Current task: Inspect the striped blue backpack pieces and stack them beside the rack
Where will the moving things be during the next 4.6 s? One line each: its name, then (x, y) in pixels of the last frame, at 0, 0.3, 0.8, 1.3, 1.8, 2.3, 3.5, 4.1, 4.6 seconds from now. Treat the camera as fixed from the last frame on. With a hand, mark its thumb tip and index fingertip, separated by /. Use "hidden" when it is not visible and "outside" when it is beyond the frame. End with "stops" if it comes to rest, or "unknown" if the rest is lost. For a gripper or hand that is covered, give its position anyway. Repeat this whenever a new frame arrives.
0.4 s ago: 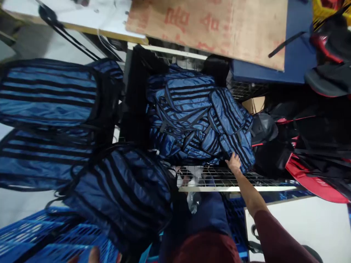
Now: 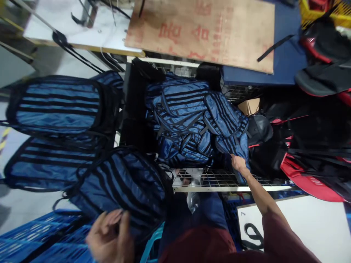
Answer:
striped blue backpack piece: (235, 150) (225, 164) (201, 223) outside (211, 259) outside outside outside outside
left hand: (127, 212)/(105, 208) (189, 197)/(186, 184) (197, 216)/(200, 209) outside unknown
right hand: (232, 158)/(231, 156) (236, 166)/(232, 160) (203, 204)/(208, 203) (315, 164)/(306, 172) (219, 260)/(226, 248) outside outside/(321, 248) unknown

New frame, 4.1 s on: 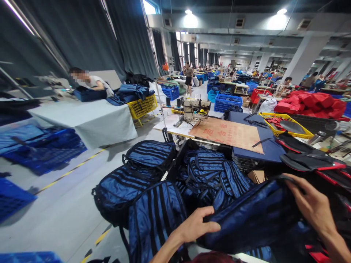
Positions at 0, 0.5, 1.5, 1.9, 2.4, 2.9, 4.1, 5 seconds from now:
striped blue backpack piece: (255, 218) (241, 215) (230, 215) (182, 201) (161, 223) (160, 221) stops
striped blue backpack piece: hidden hidden (245, 229) (245, 229) (245, 229) hidden (233, 200) (215, 204)
left hand: (220, 227)/(211, 226) (191, 179)/(195, 175) (188, 259)/(187, 240) (127, 183)/(130, 183) (162, 226)/(162, 215) (168, 226)/(165, 216) unknown
right hand: (288, 185)/(284, 176) (292, 193)/(286, 187) (254, 197)/(253, 196) (195, 178)/(200, 182) (190, 198)/(191, 198) unknown

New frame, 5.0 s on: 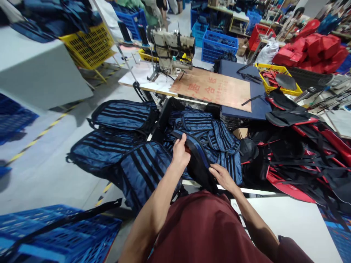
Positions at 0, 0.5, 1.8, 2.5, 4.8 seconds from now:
striped blue backpack piece: (197, 162) (202, 160) (233, 153) (221, 167) (220, 157)
left hand: (187, 131)/(185, 139) (204, 160)/(204, 160) (178, 152)/(173, 145) (229, 190)/(223, 180) (178, 155)/(183, 150)
right hand: (210, 169)/(206, 168) (206, 159)/(204, 165) (244, 140)/(246, 149) (235, 163)/(229, 152) (242, 161)/(239, 151)

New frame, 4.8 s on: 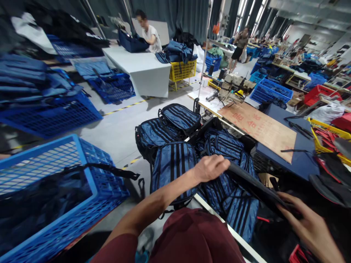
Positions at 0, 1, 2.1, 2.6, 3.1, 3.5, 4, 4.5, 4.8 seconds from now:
striped blue backpack piece: (255, 188) (218, 165) (177, 174) stops
striped blue backpack piece: (241, 213) (241, 213) (241, 213) (247, 218) (245, 198) (239, 183) (231, 181) (231, 182) (230, 173)
left hand: (222, 165)/(227, 163) (187, 134)/(186, 135) (185, 178)/(183, 168) unknown
right hand: (280, 206)/(277, 194) (246, 162)/(248, 170) unknown

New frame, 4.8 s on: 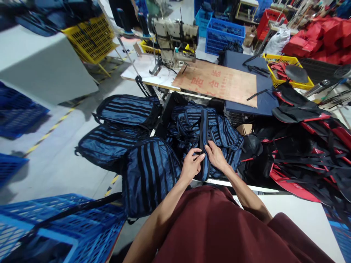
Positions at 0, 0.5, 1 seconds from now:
striped blue backpack piece: (204, 146) (227, 139) (239, 148)
left hand: (208, 154)/(203, 153) (80, 158)/(102, 162) unknown
right hand: (205, 145)/(204, 147) (250, 142)/(249, 143) (260, 148)/(256, 149)

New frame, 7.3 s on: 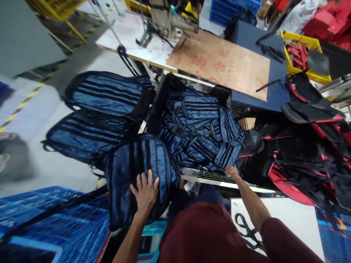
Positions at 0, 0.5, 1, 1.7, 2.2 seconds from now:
striped blue backpack piece: (228, 155) (228, 144) (233, 143) hidden hidden
left hand: (157, 180)/(150, 171) (159, 177)/(151, 168) (158, 172)/(147, 165) (201, 158)/(203, 156) (220, 178)/(218, 177)

